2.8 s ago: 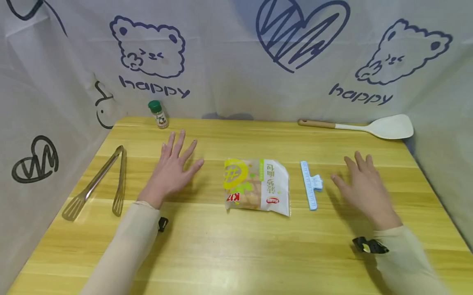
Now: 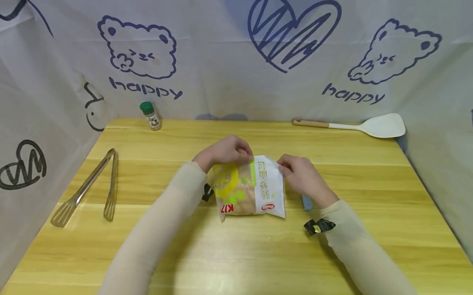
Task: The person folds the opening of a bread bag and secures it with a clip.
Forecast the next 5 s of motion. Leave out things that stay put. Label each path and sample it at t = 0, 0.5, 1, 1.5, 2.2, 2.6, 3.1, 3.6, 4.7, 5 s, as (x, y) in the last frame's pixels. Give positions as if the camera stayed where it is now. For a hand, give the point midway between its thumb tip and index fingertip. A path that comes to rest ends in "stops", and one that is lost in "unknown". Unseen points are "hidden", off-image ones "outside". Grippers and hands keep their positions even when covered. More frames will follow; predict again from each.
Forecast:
printed plastic bread bag: (249, 188) (253, 188) (259, 190) stops
left hand: (249, 159) (258, 160) (263, 161) (263, 161) (262, 162) (266, 164) stops
right hand: (274, 166) (276, 164) (278, 163) (278, 162) (272, 164) (272, 166) (276, 169) (276, 172) (282, 166) (302, 164)

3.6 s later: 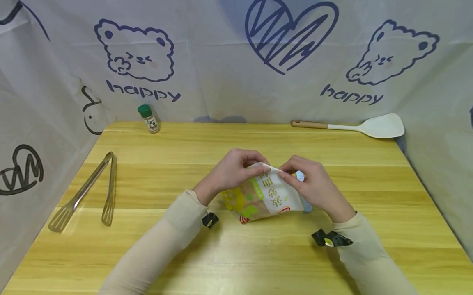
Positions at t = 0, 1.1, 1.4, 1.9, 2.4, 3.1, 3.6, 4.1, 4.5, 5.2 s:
light blue bag clip: (305, 188) (305, 188) (305, 188) (304, 186) (313, 188) (316, 168) (317, 172) (314, 181) (313, 185) (310, 183)
right hand: (275, 174) (281, 168) (301, 165) (304, 179) (309, 178) (315, 161) (315, 167) (313, 174) (312, 177) (307, 175)

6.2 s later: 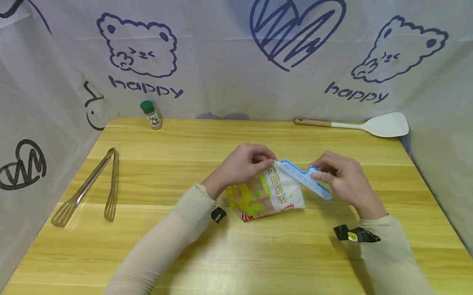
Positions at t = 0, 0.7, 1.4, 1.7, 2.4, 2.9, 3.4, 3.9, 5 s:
light blue bag clip: (307, 179) (304, 176) (301, 174) (299, 173) (295, 171) (293, 170) (292, 166) (289, 164) (287, 163)
right hand: (305, 170) (303, 167) (300, 166) (299, 165) (295, 162) (293, 161) (292, 158) (290, 157) (285, 155)

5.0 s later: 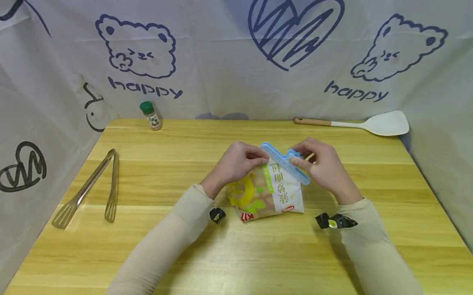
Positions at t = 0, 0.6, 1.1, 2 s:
left hand: (265, 160) (250, 163) (236, 170) (226, 171)

